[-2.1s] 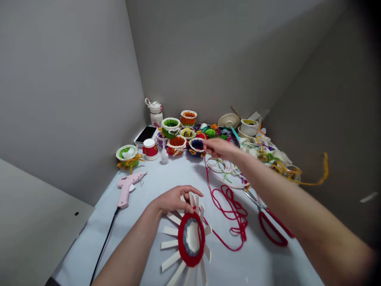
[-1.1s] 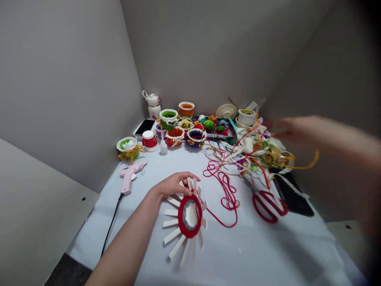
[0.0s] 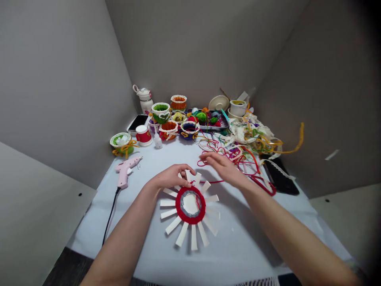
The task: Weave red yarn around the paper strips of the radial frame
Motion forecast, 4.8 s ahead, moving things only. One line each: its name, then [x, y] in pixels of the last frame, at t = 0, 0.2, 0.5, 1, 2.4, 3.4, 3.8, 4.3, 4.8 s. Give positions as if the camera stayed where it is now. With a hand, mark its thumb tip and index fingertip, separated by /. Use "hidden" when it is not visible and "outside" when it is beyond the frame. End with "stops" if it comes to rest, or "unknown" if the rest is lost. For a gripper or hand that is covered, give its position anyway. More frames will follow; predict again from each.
white paper radial frame with red woven ring: [191, 204] [191, 203] [199, 192] [200, 189] [200, 190] [202, 182] [205, 187] [206, 199] [205, 192]
left hand: [192, 187]/[195, 176] [191, 186]/[192, 178] [201, 175]/[198, 174] [199, 171]/[196, 171] [201, 171]/[201, 165] [201, 168]/[199, 167] [202, 171]/[200, 169] [208, 185]/[208, 182] [205, 178]/[205, 176]
right hand: [206, 158]/[201, 159] [195, 168]/[189, 173] [209, 178]/[209, 180] [216, 170]/[215, 173] [212, 177]/[219, 184] [223, 168]/[229, 179] [219, 177]/[227, 184] [217, 184]/[225, 190] [227, 168]/[232, 176]

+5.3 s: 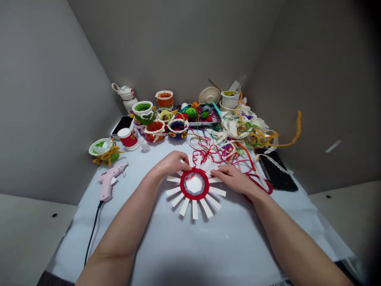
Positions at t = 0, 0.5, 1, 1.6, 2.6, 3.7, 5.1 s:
white paper radial frame with red woven ring: [195, 184] [198, 207] [196, 202] [194, 185] [196, 199] [198, 203] [198, 197]
left hand: [190, 169]/[188, 168] [199, 192]/[201, 185] [196, 185]/[198, 182] [191, 171]/[189, 168] [197, 182]/[197, 180] [197, 185]/[200, 173] [194, 180]/[196, 166]
right hand: [210, 170]/[218, 181] [207, 187]/[217, 194] [217, 174]/[221, 180] [209, 175]/[216, 184] [216, 171]/[223, 179] [209, 184]/[220, 194] [212, 181]/[223, 188]

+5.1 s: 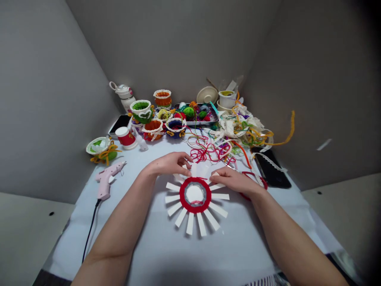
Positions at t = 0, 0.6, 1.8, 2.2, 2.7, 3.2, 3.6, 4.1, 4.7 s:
white paper radial frame with red woven ring: [195, 195] [195, 195] [191, 186] [194, 189] [193, 201] [185, 195] stops
left hand: [192, 177]/[193, 165] [196, 178]/[197, 174] [188, 170]/[189, 166] [189, 173]/[190, 165] [195, 186]/[201, 175] [191, 182]/[196, 171] stops
right hand: [209, 179]/[220, 185] [210, 174]/[212, 184] [213, 167]/[218, 172] [207, 172]/[218, 180] [204, 180]/[214, 188] [230, 162]/[233, 139] [233, 162]/[243, 163] [236, 158]/[248, 163] [236, 158]/[249, 162]

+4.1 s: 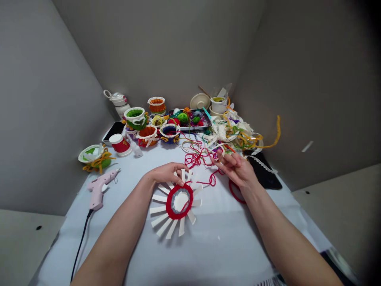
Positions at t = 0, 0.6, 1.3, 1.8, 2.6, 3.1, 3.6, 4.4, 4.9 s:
white paper radial frame with red woven ring: [180, 201] [179, 200] [180, 201] [181, 202] [184, 196] [186, 195] [186, 190] [192, 201] [190, 201]
left hand: [185, 187]/[191, 175] [185, 188]/[191, 175] [185, 187]/[191, 176] [187, 188]/[193, 175] [184, 181]/[188, 172] [185, 180]/[189, 172] [184, 176]/[185, 169] [193, 189]/[197, 170] [189, 184]/[196, 170]
right hand: [227, 162]/[239, 166] [228, 162]/[240, 166] [228, 161]/[240, 166] [222, 163]/[235, 168] [198, 182]/[199, 184] [204, 176]/[204, 178] [206, 177]/[205, 185] [202, 181]/[207, 190] [206, 170]/[215, 184]

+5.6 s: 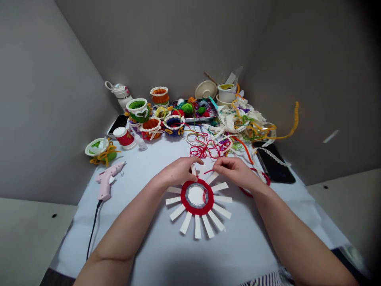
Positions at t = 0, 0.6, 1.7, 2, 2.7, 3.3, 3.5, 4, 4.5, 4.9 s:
white paper radial frame with red woven ring: [197, 196] [195, 191] [197, 184] [197, 185] [198, 204] [194, 198] [194, 196] [194, 182] [195, 181] [196, 194]
left hand: [196, 180]/[203, 165] [192, 174]/[197, 161] [191, 161]/[192, 159] [191, 161]/[191, 159] [198, 189]/[206, 171] [193, 180]/[201, 167] [192, 178]/[200, 166] [190, 167]/[193, 159] [191, 166]/[192, 159] [194, 178]/[196, 163]
right hand: [211, 166]/[215, 173] [216, 166]/[216, 168] [209, 167]/[218, 177] [209, 168]/[217, 177] [207, 184]/[219, 187] [215, 167]/[223, 176] [216, 168]/[223, 176] [208, 171]/[223, 177] [207, 168]/[219, 177] [206, 177]/[217, 185]

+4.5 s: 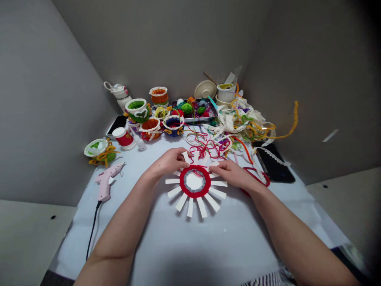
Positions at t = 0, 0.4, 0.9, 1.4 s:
white paper radial frame with red woven ring: [195, 181] [196, 194] [192, 192] [190, 184]
left hand: [191, 166]/[191, 159] [194, 178]/[196, 163] [193, 176]/[198, 165] [189, 168]/[191, 159]
right hand: [207, 168]/[219, 177] [206, 177]/[217, 185] [212, 170]/[220, 178] [214, 162]/[218, 172]

